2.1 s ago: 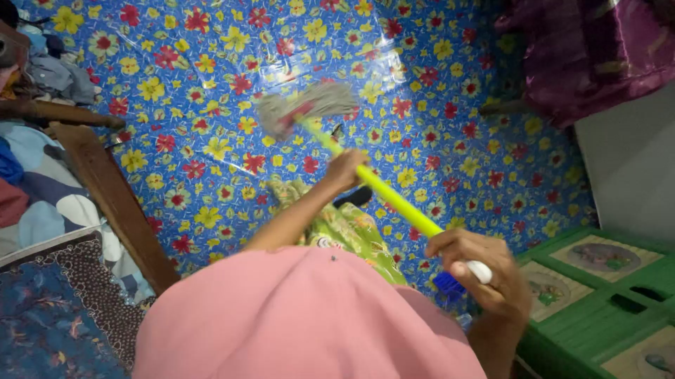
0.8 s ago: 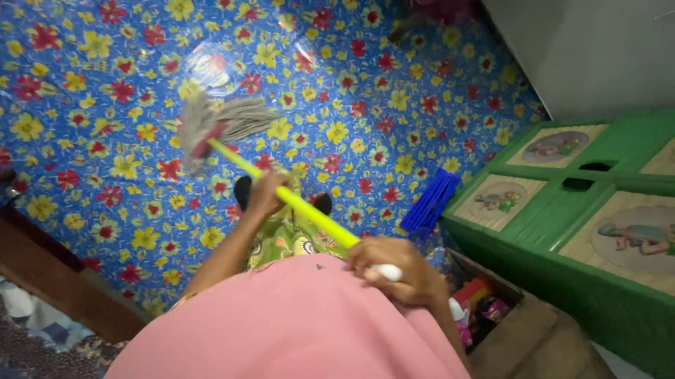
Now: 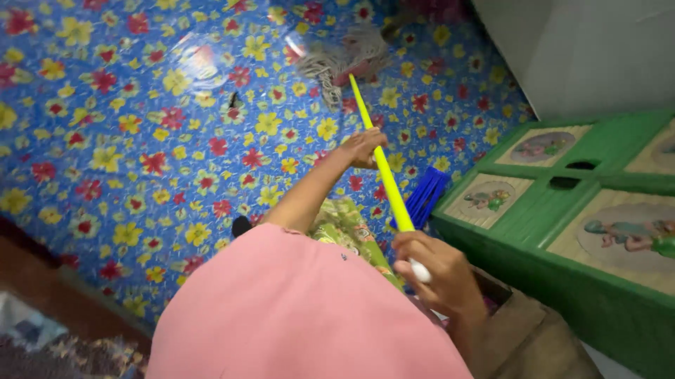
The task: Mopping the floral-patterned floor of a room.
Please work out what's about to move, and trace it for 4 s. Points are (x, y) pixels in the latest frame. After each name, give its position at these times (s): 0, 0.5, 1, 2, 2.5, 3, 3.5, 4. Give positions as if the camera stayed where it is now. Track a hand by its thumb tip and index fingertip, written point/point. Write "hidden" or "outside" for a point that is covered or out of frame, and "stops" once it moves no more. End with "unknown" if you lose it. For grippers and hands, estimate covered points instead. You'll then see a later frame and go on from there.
string mop with yellow-green handle: (369, 126) (208, 265) (276, 198) (236, 192) (158, 239) (223, 194) (164, 240) (204, 212)
left hand: (379, 164)/(386, 145) (259, 260)/(257, 253) (332, 194)/(337, 193) (302, 185)/(302, 178) (228, 220)/(227, 215) (288, 180)/(289, 187) (227, 215)/(229, 221) (275, 191)/(274, 200)
right hand: (398, 265)/(398, 263) (312, 310)/(315, 315) (366, 365)/(370, 346) (346, 314)/(352, 317) (255, 293)/(254, 292) (331, 299)/(324, 294) (268, 304)/(263, 301) (302, 306)/(299, 302)

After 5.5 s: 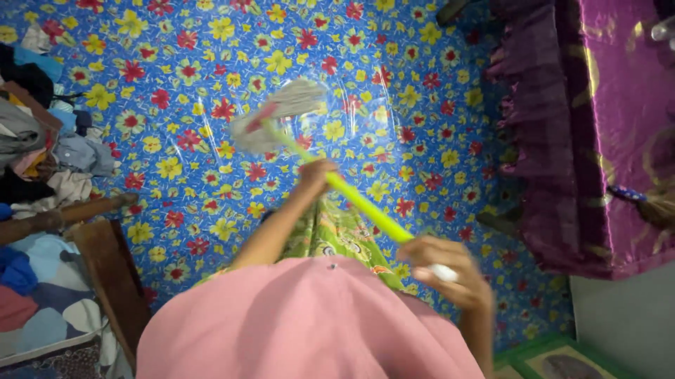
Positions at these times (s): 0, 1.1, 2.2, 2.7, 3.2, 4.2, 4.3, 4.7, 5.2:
string mop with yellow-green handle: (306, 157) (245, 146) (241, 121) (306, 150) (332, 127) (377, 150) (353, 161) (246, 207) (397, 185)
left hand: (334, 169)/(333, 174) (296, 174)/(297, 153) (281, 145)/(281, 134) (337, 175)/(333, 182) (344, 157)/(349, 152) (383, 183)/(391, 175) (362, 189)/(369, 184) (262, 226)/(269, 225) (389, 208)/(398, 202)
right hand: (414, 272)/(410, 273) (334, 242)/(339, 251) (303, 242)/(316, 245) (424, 274)/(412, 275) (392, 265)/(391, 268) (427, 296)/(424, 296) (439, 307)/(432, 309) (347, 290)/(337, 291) (417, 323)/(412, 322)

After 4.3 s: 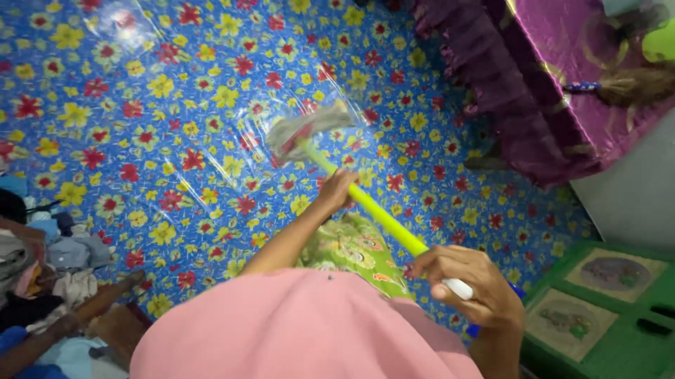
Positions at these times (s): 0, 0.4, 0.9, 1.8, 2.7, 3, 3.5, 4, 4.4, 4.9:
string mop with yellow-green handle: (329, 168) (240, 241) (380, 180) (376, 194) (299, 195) (411, 146) (349, 156) (393, 126) (421, 115) (329, 138)
left hand: (353, 194)/(357, 187) (266, 256)/(273, 253) (385, 205)/(391, 197) (391, 214)/(396, 215) (314, 215)/(318, 207) (414, 175)/(421, 173) (359, 179)/(363, 178) (423, 146)/(413, 131) (435, 137)/(426, 144) (351, 156)/(353, 159)
right hand: (434, 287)/(433, 292) (349, 295)/(341, 300) (425, 310)/(422, 311) (523, 300)/(505, 308) (434, 255)/(422, 259) (538, 259)/(521, 258) (504, 234)/(491, 247) (557, 198)/(533, 204) (575, 205)/(557, 218) (487, 190)/(467, 197)

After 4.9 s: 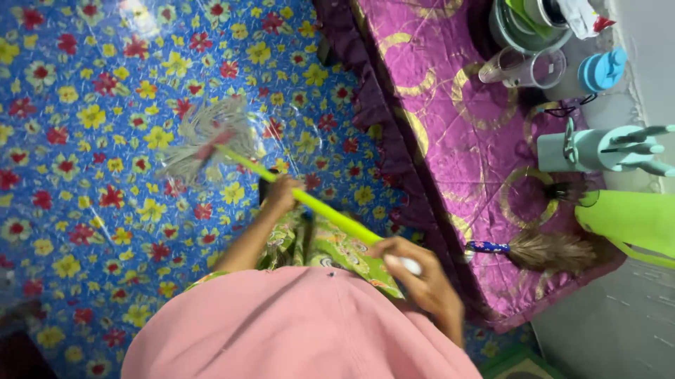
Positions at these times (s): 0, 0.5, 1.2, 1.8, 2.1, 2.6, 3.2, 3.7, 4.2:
string mop with yellow-green handle: (268, 176) (299, 154) (253, 139) (172, 159) (229, 178) (326, 150) (238, 198) (325, 172) (146, 252)
left hand: (301, 191)/(302, 195) (335, 184)/(331, 184) (305, 173)/(304, 148) (217, 169)/(221, 159) (266, 189)/(275, 182) (342, 182)/(347, 172) (275, 215)/(285, 213) (355, 191)/(349, 192) (191, 268)/(191, 253)
right hand: (387, 258)/(373, 260) (352, 277)/(361, 284) (319, 254)/(315, 262) (235, 241)/(243, 246) (327, 265)/(319, 269) (351, 284)/(351, 284) (345, 287)/(332, 284) (347, 323)/(353, 322) (209, 342)/(215, 345)

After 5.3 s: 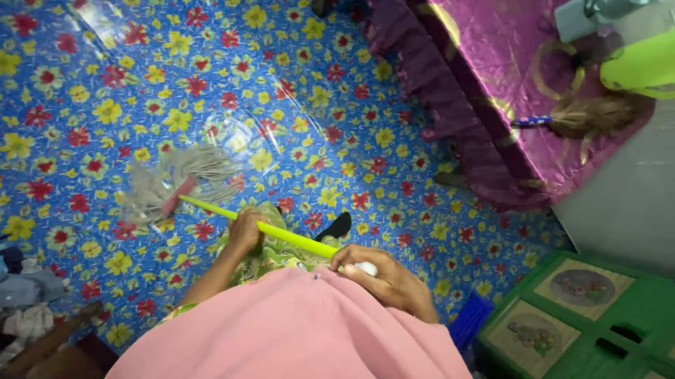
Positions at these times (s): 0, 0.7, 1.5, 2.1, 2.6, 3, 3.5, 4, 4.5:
string mop with yellow-green handle: (231, 216) (377, 125) (369, 169) (275, 225) (269, 222) (337, 200) (200, 305) (331, 217) (217, 320)
left hand: (261, 225)/(271, 225) (378, 163)/(387, 148) (393, 195)/(389, 199) (311, 243)/(316, 235) (314, 232)/(313, 234) (361, 218)/(364, 215) (240, 292)/(242, 282) (364, 214)/(361, 213) (262, 310)/(256, 294)
right hand: (345, 268)/(334, 271) (436, 241)/(434, 245) (505, 272)/(494, 282) (403, 295)/(385, 288) (408, 284)/(389, 282) (386, 330)/(391, 340) (296, 355)/(297, 357) (405, 360)/(411, 369) outside

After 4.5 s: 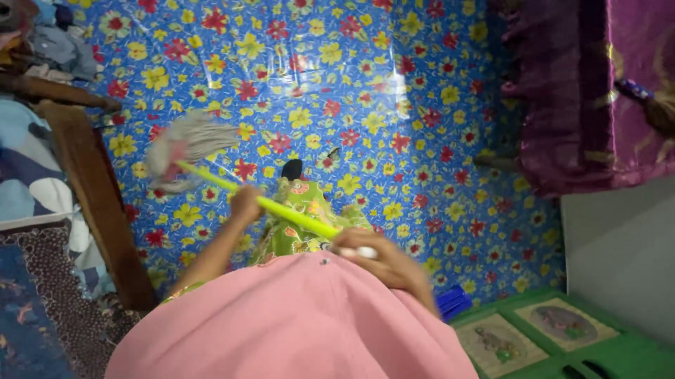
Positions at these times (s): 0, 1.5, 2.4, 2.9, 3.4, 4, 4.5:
string mop with yellow-green handle: (233, 188) (285, 143) (209, 137) (350, 97) (219, 100) (387, 97) (240, 73)
left hand: (266, 210)/(264, 194) (322, 163)/(317, 170) (244, 160)/(246, 162) (367, 134)/(365, 135) (246, 124)/(254, 122) (384, 138)/(382, 138) (238, 120)/(241, 113)
right hand: (343, 255)/(338, 257) (391, 250)/(373, 248) (324, 205)/(314, 211) (395, 210)/(390, 221) (323, 186)/(310, 191) (424, 208)/(413, 219) (331, 179)/(323, 188)

